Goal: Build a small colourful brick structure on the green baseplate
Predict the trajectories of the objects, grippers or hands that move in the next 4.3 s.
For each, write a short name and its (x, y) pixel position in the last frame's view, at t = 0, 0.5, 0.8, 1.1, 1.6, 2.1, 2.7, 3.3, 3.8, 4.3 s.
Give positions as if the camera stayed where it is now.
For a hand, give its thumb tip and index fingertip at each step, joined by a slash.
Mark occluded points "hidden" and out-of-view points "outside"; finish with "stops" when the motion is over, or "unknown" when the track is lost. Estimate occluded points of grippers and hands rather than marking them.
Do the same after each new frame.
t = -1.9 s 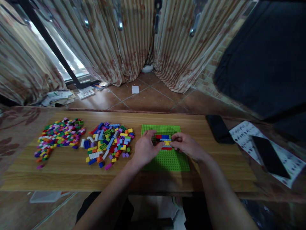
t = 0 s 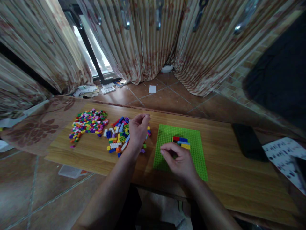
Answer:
small lilac brick: (143, 151) (143, 151) (144, 151) (145, 151) (170, 143) (178, 143) (180, 144) (180, 145) hidden hidden
left hand: (150, 116)/(151, 118) (150, 117)/(151, 118) (152, 118)/(152, 118) (152, 118)/(152, 117) (158, 122)/(159, 121) (175, 139)/(178, 133) (178, 144)/(178, 134) stops
right hand: (163, 151)/(160, 151) (145, 154)/(142, 150) (144, 153)/(143, 152) (146, 154)/(143, 155) (170, 145)/(167, 142) (180, 147)/(178, 144) (180, 145)/(178, 142) (187, 141)/(190, 135) (183, 142)/(188, 134) (182, 142)/(186, 134)

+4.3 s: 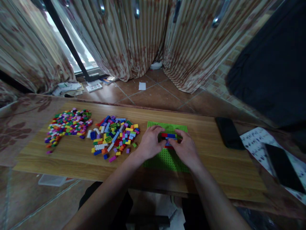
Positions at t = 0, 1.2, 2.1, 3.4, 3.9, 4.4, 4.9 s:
small lilac brick: (128, 151) (128, 151) (128, 151) (163, 139) (167, 142) stops
left hand: (164, 141)/(166, 132) (167, 141)/(167, 135) (139, 114)/(141, 115) (147, 123)/(149, 122) (162, 136)/(163, 130) (163, 140)/(164, 131) (161, 139)/(164, 131)
right hand: (170, 138)/(174, 130) (179, 131)/(176, 131) (158, 145)/(151, 143) (161, 141)/(160, 137) (165, 143)/(164, 141) stops

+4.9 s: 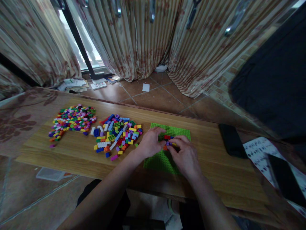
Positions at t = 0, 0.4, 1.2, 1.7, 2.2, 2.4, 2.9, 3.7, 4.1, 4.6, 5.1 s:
left hand: (164, 141)/(167, 133) (165, 141)/(168, 133) (163, 141)/(169, 134) (165, 142)/(169, 136) (166, 141)/(169, 136) (168, 140)/(170, 135) (170, 142)/(169, 134) (169, 142)/(169, 135) (163, 131)/(166, 131) (160, 129)/(163, 129) (134, 123)/(136, 120)
right hand: (169, 145)/(167, 143) (169, 145)/(167, 143) (170, 144)/(166, 143) (171, 145)/(168, 144) (172, 144)/(171, 141) (182, 139)/(179, 137) (184, 139)/(181, 137) (181, 140)/(177, 138) (183, 138)/(180, 136) (173, 140)/(175, 134) (178, 137)/(178, 135)

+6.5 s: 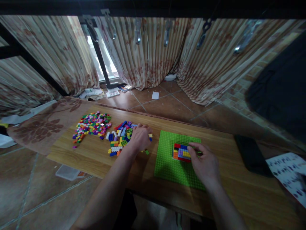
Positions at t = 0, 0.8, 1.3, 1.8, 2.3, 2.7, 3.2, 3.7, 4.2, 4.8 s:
small yellow brick: hidden (177, 143) (180, 146) (178, 147) (178, 145) (178, 148) (174, 143) (152, 154) (143, 155) (137, 163)
small yellow brick: hidden (179, 142) (182, 145) (181, 146) (180, 146) (183, 146) (187, 146) (166, 152) (149, 156) hidden
left hand: (147, 137)/(152, 136) (178, 145)/(183, 140) (184, 150)/(184, 145) (183, 151)/(184, 147) (179, 147)/(179, 142) (179, 149)/(181, 148) (175, 144)/(178, 143) (149, 157)/(152, 161) (139, 157)/(144, 158) (129, 133)/(125, 131)
right hand: (190, 147)/(189, 146) (184, 148)/(183, 144) (184, 147)/(181, 148) (183, 149)/(179, 150) (181, 149)/(179, 143) (185, 147)/(184, 147) (187, 147)/(188, 144) (158, 161)/(155, 163) (150, 160)/(145, 158) (150, 164)/(144, 162)

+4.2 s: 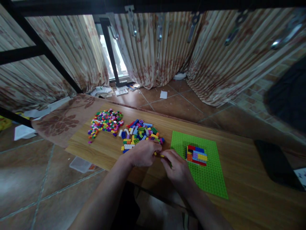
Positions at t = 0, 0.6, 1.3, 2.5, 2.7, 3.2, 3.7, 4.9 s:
small yellow brick: (155, 154) (150, 162) stops
light blue brick: hidden hidden hidden hidden hidden hidden (144, 138) (176, 152)
left hand: (153, 156)/(157, 157) (141, 131)/(138, 129) (138, 131)/(139, 132) (143, 142)/(143, 139) (143, 142)/(144, 140) (142, 139)/(145, 138) (144, 143)/(151, 140) (175, 148)/(173, 155)
right hand: (164, 159)/(159, 157) (165, 163)/(158, 161) (169, 163)/(162, 162) (168, 164)/(162, 163) (168, 164)/(162, 164) (168, 163)/(163, 163) (167, 163)/(162, 164) (176, 156)/(174, 148)

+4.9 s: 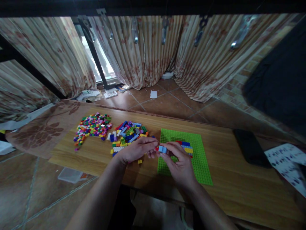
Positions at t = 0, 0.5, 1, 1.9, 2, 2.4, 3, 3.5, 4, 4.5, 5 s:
light blue brick: (162, 149) (166, 148) (166, 145) (168, 144) (168, 145) (171, 148) hidden hidden hidden (174, 148) (164, 151)
small magenta brick: hidden hidden (163, 145) (163, 143) (164, 143) (166, 145) (167, 144) (171, 143) (169, 143) (173, 143) hidden
dark blue brick: hidden hidden hidden (164, 147) (162, 144) (166, 146) (171, 148) (176, 150) (171, 148) (176, 150) hidden
left hand: (160, 145)/(160, 152) (167, 146)/(167, 148) (164, 142)/(163, 144) (165, 141)/(163, 145) (164, 140)/(163, 144) (166, 141)/(164, 146) (168, 142)/(165, 146) (169, 142)/(166, 146) (163, 142)/(166, 143) (161, 141)/(164, 144) (163, 140)/(165, 141)
right hand: (162, 153)/(160, 146) (164, 151)/(162, 147) (166, 148)/(163, 143) (167, 146)/(165, 144) (170, 145)/(167, 143) (165, 146)/(164, 143) (166, 148)/(165, 144) (169, 146)/(169, 143) (172, 142)/(168, 142) (175, 142)/(174, 141) (171, 146)/(166, 144)

